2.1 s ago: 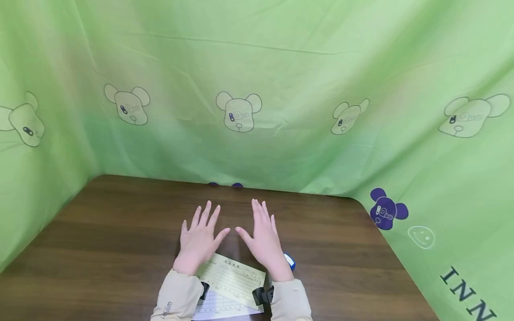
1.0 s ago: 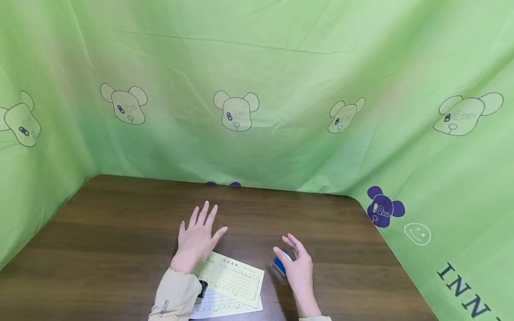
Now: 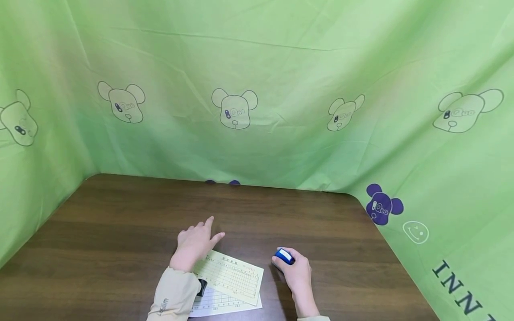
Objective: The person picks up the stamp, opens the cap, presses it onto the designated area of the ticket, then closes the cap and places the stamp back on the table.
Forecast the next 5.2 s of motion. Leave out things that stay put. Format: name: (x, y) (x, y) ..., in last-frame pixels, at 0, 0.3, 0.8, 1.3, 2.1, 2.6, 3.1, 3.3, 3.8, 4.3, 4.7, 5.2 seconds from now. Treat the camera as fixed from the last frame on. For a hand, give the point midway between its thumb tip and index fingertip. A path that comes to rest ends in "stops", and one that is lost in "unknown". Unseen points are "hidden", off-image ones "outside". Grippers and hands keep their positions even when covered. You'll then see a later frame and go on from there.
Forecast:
blue stamp: (284, 258) (282, 256) (272, 246) (260, 227) (256, 222) (257, 220) (262, 221) (264, 220) (265, 221) (266, 222) (266, 222) (261, 224)
clear gray stamp cap: (275, 266) (274, 265) (264, 253) (252, 232) (244, 227) (246, 225) (249, 225) (250, 224) (252, 224) (253, 225) (253, 225) (248, 228)
yellow paper ticket: (229, 277) (229, 277) (229, 277) (229, 277) (227, 274) (227, 273) (228, 273) (228, 271) (227, 277) (226, 294) (224, 300) (224, 304)
left hand: (231, 225) (231, 229) (230, 233) (229, 243) (223, 253) (218, 258) (219, 256) (218, 255) (212, 262) (211, 277) (208, 283) (214, 275)
right hand: (290, 253) (289, 251) (280, 240) (272, 220) (265, 215) (266, 214) (269, 213) (271, 213) (272, 214) (273, 214) (274, 215) (269, 216)

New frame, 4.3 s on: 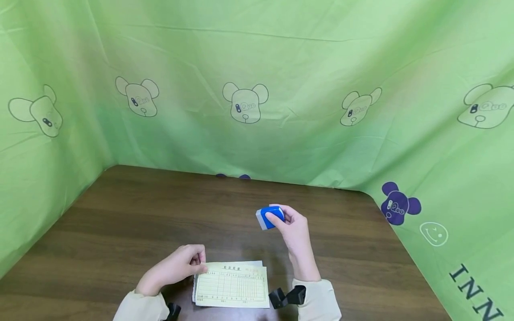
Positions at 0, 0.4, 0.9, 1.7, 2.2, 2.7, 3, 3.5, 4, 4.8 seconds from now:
blue stamp: (271, 217) (271, 217) (266, 219) (250, 225) (246, 225) stops
clear gray stamp cap: (261, 219) (260, 220) (256, 222) (239, 229) (233, 227) stops
left hand: (219, 268) (215, 273) (222, 266) (251, 232) (253, 230) (251, 228) (250, 228) stops
right hand: (281, 210) (282, 210) (277, 212) (259, 218) (255, 220) stops

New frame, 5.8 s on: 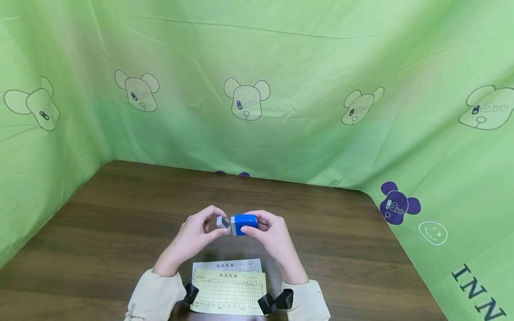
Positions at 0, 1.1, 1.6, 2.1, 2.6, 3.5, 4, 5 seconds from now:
blue stamp: (245, 224) (243, 225) (243, 225) (243, 225) (243, 226) (246, 233) (251, 243) (261, 268)
clear gray stamp cap: (222, 223) (188, 245) (184, 249) stops
left hand: (242, 225) (204, 246) (200, 250) (195, 253) (195, 252) (218, 263) (222, 282) (221, 284)
right hand: (256, 221) (254, 222) (254, 222) (254, 222) (254, 222) (257, 230) (262, 240) (269, 267)

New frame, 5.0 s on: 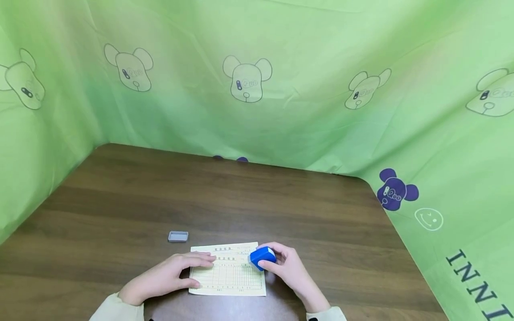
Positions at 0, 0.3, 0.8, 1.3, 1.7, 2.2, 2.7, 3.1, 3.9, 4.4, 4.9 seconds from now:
blue stamp: (263, 258) (264, 262) (262, 266) (261, 272) (260, 278) (258, 283) (257, 283) (256, 285) (256, 285) (256, 285) (266, 274)
right hand: (271, 256) (271, 260) (268, 263) (270, 270) (267, 277) (265, 283) (264, 284) (263, 285) (263, 288) (263, 288) (274, 274)

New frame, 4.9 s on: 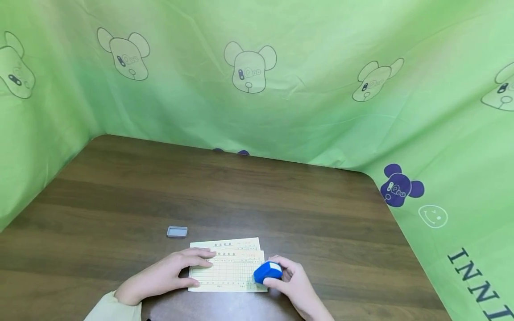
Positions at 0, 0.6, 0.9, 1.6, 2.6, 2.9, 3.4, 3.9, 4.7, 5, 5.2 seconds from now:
blue stamp: (267, 272) (275, 264) stops
right hand: (276, 272) (287, 262) stops

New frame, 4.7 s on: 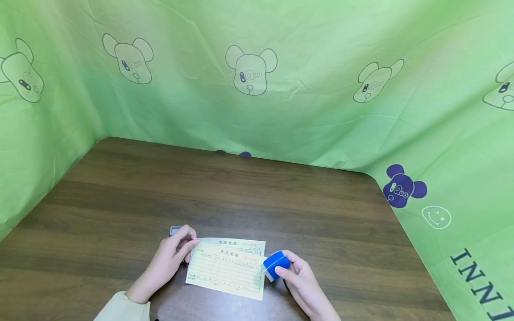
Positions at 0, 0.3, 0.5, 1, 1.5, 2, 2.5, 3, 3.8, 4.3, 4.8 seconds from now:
yellow paper ticket: (226, 273) (229, 269) (230, 273) (234, 299) stops
white paper ticket: (230, 244) (232, 240) (233, 240) (229, 247) (228, 249) (229, 257) (229, 262) (230, 264) (231, 264) (232, 260) (232, 258)
left hand: (211, 243) (212, 242) (211, 240) (208, 237) (205, 236) (210, 243) (210, 248) (212, 247) (223, 263) stops

